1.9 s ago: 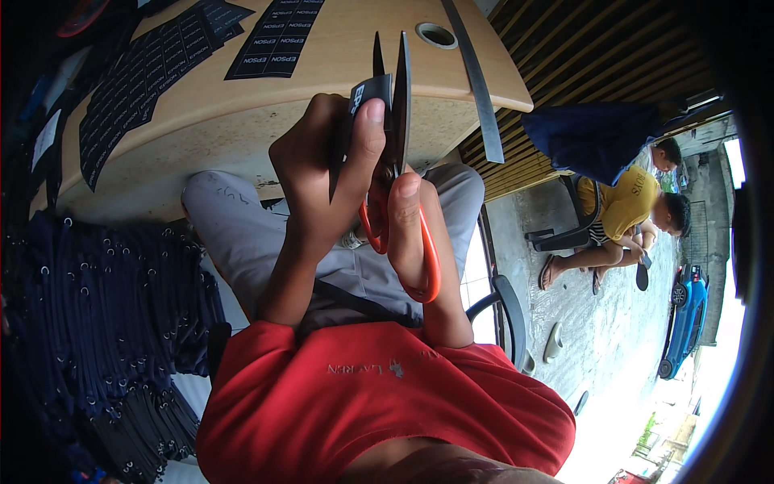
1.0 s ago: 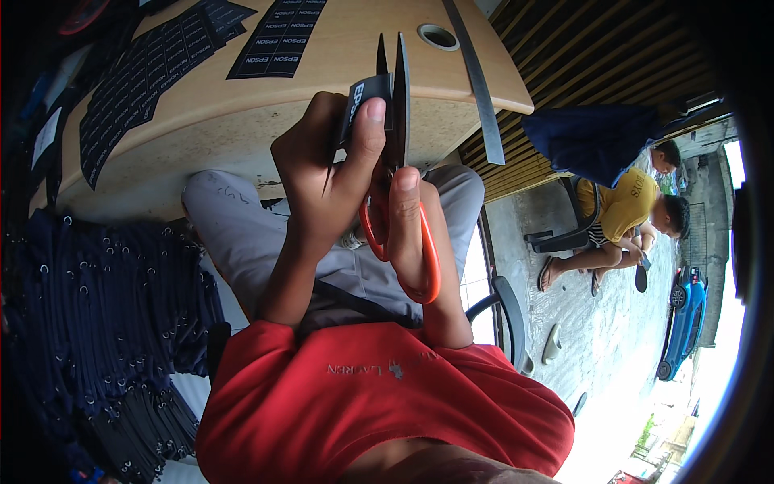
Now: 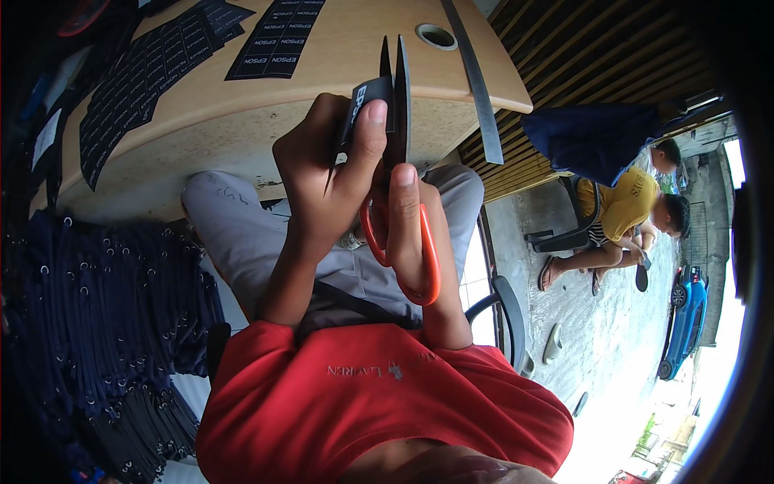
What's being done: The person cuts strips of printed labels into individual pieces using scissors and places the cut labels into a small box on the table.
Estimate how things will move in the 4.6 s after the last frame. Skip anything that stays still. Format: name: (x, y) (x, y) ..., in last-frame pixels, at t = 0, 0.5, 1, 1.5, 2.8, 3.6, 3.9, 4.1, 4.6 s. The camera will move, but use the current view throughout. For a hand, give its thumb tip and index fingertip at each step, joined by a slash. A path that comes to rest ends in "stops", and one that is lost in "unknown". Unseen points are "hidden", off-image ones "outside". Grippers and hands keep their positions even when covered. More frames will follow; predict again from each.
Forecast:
orange-handled scissors: (397, 172) (396, 171) (435, 160) (461, 100) outside (523, 136) (491, 148) (476, 149) (464, 155)
single black EPSON label: (373, 96) (373, 95) (356, 100) (386, 109) hidden hidden hidden hidden hidden
black two-label EPSON strip: (335, 157) (335, 158) (309, 132) (350, 129) (286, 92) (414, 213) (407, 241) (369, 214) (339, 160)
left hand: (377, 109)/(363, 134) (376, 108)/(362, 133) (361, 101)/(358, 133) (385, 109)/(375, 139) (289, 78)/(334, 81) (445, 197)/(475, 154) (455, 222)/(459, 174) (449, 193)/(426, 180) (408, 234)/(410, 195)
right hand: (398, 165)/(375, 203) (398, 166)/(376, 205) (429, 145)/(402, 165) (418, 98)/(416, 105) outside (548, 122)/(513, 85) (511, 122)/(467, 105) (492, 123)/(442, 112) (497, 117)/(412, 122)

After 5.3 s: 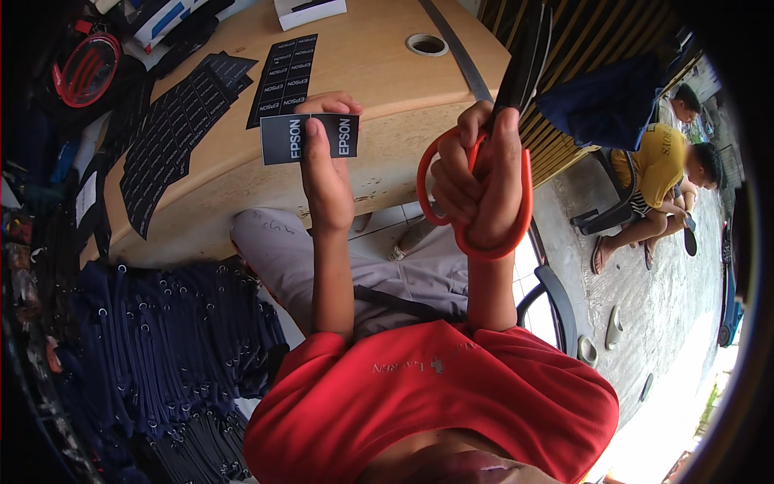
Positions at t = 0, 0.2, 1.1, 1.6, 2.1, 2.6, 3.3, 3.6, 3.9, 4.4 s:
orange-handled scissors: (498, 131) (431, 137) (466, 138) (420, 156) (434, 153) (437, 152) (378, 196) (373, 200) stops
black two-label EPSON strip: (310, 138) (352, 147) (362, 137) (316, 133) (337, 140) (326, 155) (303, 158) (297, 160) (296, 158) (291, 162)
left hand: (307, 125)/(344, 112) (356, 127)/(388, 97) (362, 125)/(366, 138) (311, 121)/(319, 136) (353, 131)/(344, 145) (358, 127)/(366, 151) (329, 128)/(333, 143) (322, 130)/(324, 144) stops
right hand: (499, 112)/(465, 144) (404, 138)/(393, 137) (436, 138)/(419, 126) (394, 162)/(378, 132) (385, 146)/(381, 136) (401, 153)/(399, 165) (367, 217)/(366, 208) (360, 228)/(369, 212) (360, 232)/(370, 212) (362, 218)/(368, 217)

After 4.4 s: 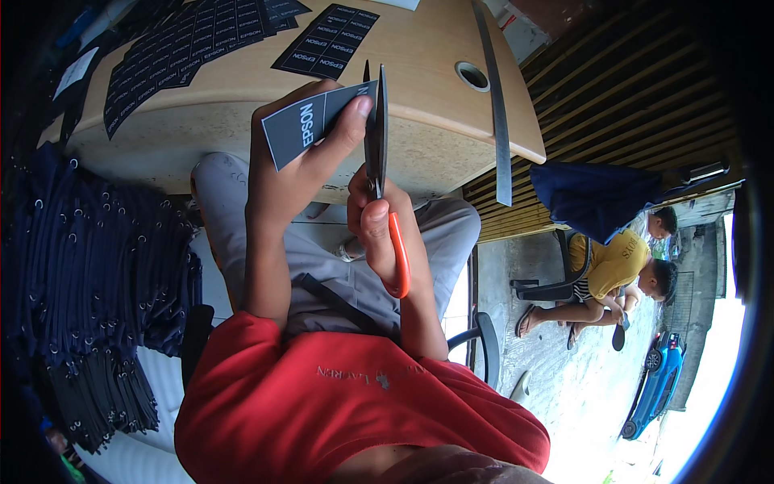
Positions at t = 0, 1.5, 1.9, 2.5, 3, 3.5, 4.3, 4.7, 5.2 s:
orange-handled scissors: (380, 194) (375, 190) (376, 186) (373, 185) (386, 186) (454, 200) (465, 192) (464, 195) (417, 188)
black two-label EPSON strip: (323, 119) (316, 117) (320, 115) (321, 112) (323, 112) (397, 143) (399, 146) (403, 158) (371, 137)
left hand: (369, 106)/(360, 113) (364, 103)/(353, 112) (365, 104)/(352, 111) (361, 103)/(344, 109) (362, 104)/(351, 114) (408, 120)/(397, 154) (395, 120)/(377, 147) (428, 147)/(404, 165) (400, 122)/(377, 151)
right hand: (378, 207)/(362, 208) (363, 191)/(357, 222) (354, 190)/(355, 222) (366, 186)/(358, 223) (372, 186)/(365, 219) (413, 175)/(412, 166) (431, 170)/(425, 157) (436, 174)/(423, 174) (419, 205)/(387, 182)

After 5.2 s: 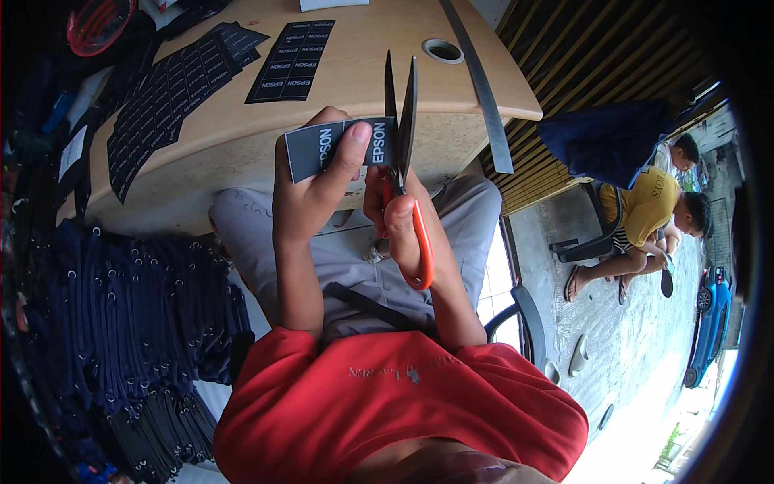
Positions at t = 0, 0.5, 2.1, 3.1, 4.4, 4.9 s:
orange-handled scissors: (399, 181) (396, 184) (392, 188) (392, 191) (392, 191) (450, 183)
black two-label EPSON strip: (340, 145) (339, 148) (335, 147) (336, 149) (340, 154) (351, 166)
left hand: (361, 123)/(352, 156) (362, 125)/(351, 157) (356, 123)/(353, 153) (359, 125)/(352, 156) (361, 133)/(350, 157) (380, 158)/(367, 178)
right hand: (396, 200)/(375, 182) (397, 200)/(369, 188) (400, 209)/(365, 184) (409, 227)/(365, 190) (415, 215)/(358, 190) (402, 175)/(401, 168)

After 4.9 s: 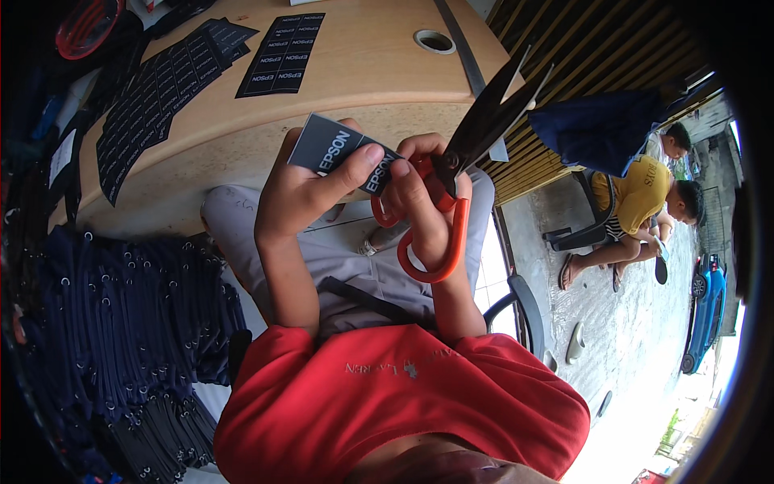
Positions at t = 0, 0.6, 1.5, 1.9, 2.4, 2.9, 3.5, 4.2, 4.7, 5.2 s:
orange-handled scissors: (447, 172) (459, 163) (479, 152) (360, 195) (362, 191) (368, 192) stops
black two-label EPSON strip: (347, 156) (356, 144) (375, 126) (313, 107) (343, 112) (348, 115) (349, 116) (352, 112) (346, 112) (341, 114)
left hand: (376, 148)/(363, 168) (378, 136)/(374, 148) (361, 117)/(362, 145) (300, 102)/(303, 129) (333, 108)/(330, 138) (337, 111)/(334, 136) (340, 112)/(335, 140) (337, 113)/(332, 134) (337, 117)/(327, 132) (332, 116)/(322, 138)
right hand: (399, 164)/(397, 157) (422, 153)/(412, 146) (434, 134)/(431, 134) (345, 231)/(336, 186) (339, 216)/(336, 186) (357, 213)/(340, 190) (358, 204)/(348, 205) (394, 222)/(346, 201) (386, 211)/(350, 205) (381, 214)/(359, 211)

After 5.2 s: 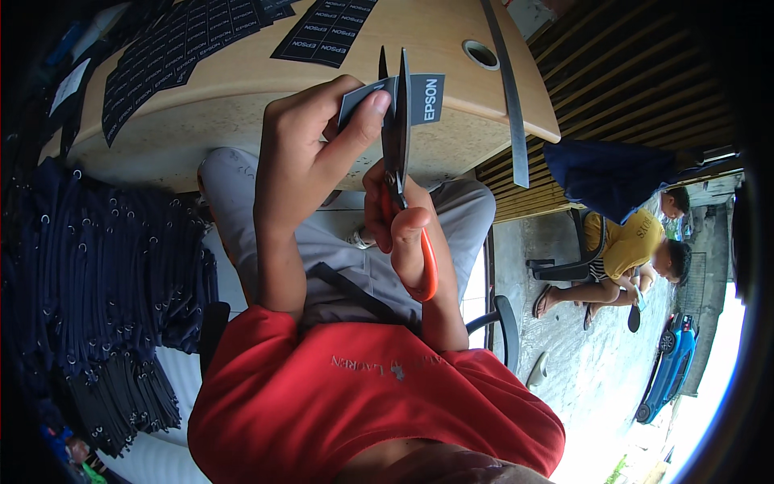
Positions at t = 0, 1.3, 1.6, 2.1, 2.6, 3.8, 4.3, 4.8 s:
orange-handled scissors: (398, 191) (398, 190) (398, 189) (396, 190) (381, 172) (388, 146) (383, 269) (359, 260)
black two-label EPSON strip: (392, 100) (385, 96) (375, 98) (359, 108) (359, 102) (344, 113) (291, 73) outside
left hand: (384, 100)/(364, 120) (382, 96)/(371, 114) (380, 96)/(372, 113) (298, 63)/(365, 32) (315, 59)/(381, 59) (334, 81)/(355, 80) (256, 39)/(293, 37) outside
right hand: (420, 213)/(378, 203) (402, 199)/(381, 215) (404, 194)/(380, 216) (396, 198)/(376, 221) (371, 168)/(370, 215) (371, 144)/(426, 209) (364, 295)/(380, 278) (348, 276)/(361, 260)

